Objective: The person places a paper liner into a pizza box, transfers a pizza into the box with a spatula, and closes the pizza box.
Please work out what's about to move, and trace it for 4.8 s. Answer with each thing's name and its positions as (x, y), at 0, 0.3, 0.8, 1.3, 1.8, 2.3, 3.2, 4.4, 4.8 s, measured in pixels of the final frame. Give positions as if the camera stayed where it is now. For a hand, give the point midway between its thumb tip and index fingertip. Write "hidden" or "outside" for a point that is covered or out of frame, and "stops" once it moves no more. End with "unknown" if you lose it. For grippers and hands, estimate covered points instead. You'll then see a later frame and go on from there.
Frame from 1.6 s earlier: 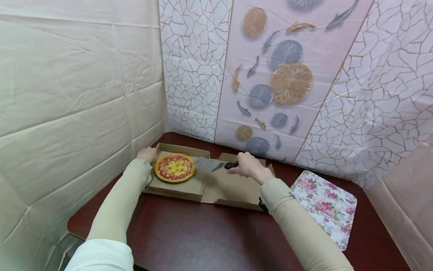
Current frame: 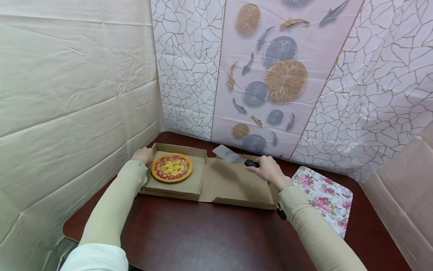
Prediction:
metal spatula with black handle: (240, 160) (242, 160) (248, 160) (251, 160) (252, 159) (259, 159) (261, 160) (271, 165) (276, 165)
right hand: (253, 168) (256, 169) (263, 170) (265, 169) (264, 165) (272, 169) (275, 171) (284, 175) (288, 176)

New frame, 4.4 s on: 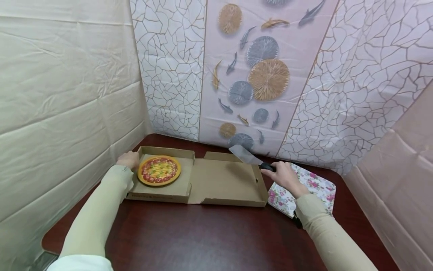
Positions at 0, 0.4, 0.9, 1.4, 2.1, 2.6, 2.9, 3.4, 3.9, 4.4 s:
metal spatula with black handle: (258, 163) (262, 163) (266, 164) (275, 166) (286, 171) (293, 174) (298, 176) (304, 180) (309, 185) (312, 189)
right hand: (270, 173) (274, 173) (278, 174) (284, 173) (296, 180) (304, 183) (308, 184) (314, 190) (319, 194) (322, 198)

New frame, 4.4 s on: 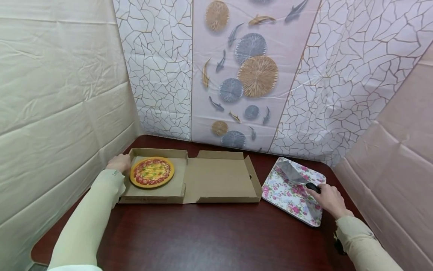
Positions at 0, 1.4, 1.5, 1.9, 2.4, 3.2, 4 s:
right hand: (313, 191) (315, 195) (315, 196) (314, 197) (315, 198) (315, 201) (312, 184)

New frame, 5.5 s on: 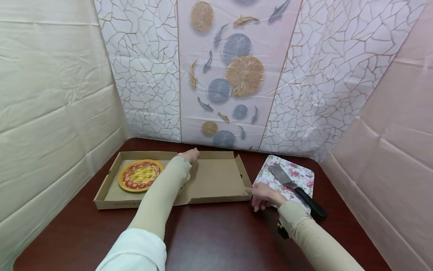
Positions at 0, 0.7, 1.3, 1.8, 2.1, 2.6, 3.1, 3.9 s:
cardboard pizza box: (177, 180) (178, 179) (184, 177) (193, 174) (195, 173) (198, 173) (200, 174) (204, 173)
small round pizza: (141, 175) (141, 175) (146, 176) (152, 180) (156, 182) (173, 191) (176, 194) (180, 193)
left hand: (201, 161) (205, 158) (205, 152) (207, 150) (206, 148) (205, 144) (202, 146) (200, 144)
right hand: (253, 196) (249, 197) (257, 179) (265, 165) (267, 161) (266, 152) (265, 143) (261, 134)

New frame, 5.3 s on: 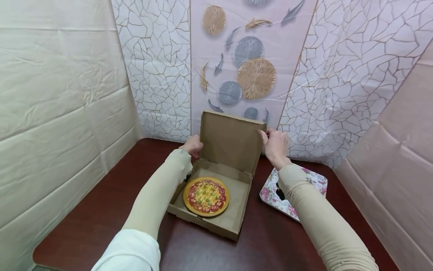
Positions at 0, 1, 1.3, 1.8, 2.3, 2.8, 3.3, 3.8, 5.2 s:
small round pizza: (206, 196) (209, 194) (213, 191) (213, 190) (212, 190) (213, 190) (216, 187) (219, 187) (219, 187)
right hand: (267, 136) (267, 145) (267, 145) (264, 145) (266, 150) (264, 152) (264, 152) (262, 155) (266, 154)

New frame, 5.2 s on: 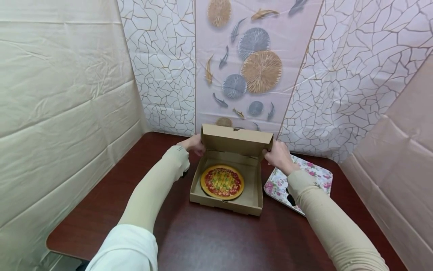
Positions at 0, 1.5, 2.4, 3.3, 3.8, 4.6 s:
left hand: (211, 147) (213, 147) (214, 147) (213, 155) (214, 156) (219, 148)
right hand: (271, 148) (266, 155) (270, 154) (262, 161) (261, 162) (258, 162)

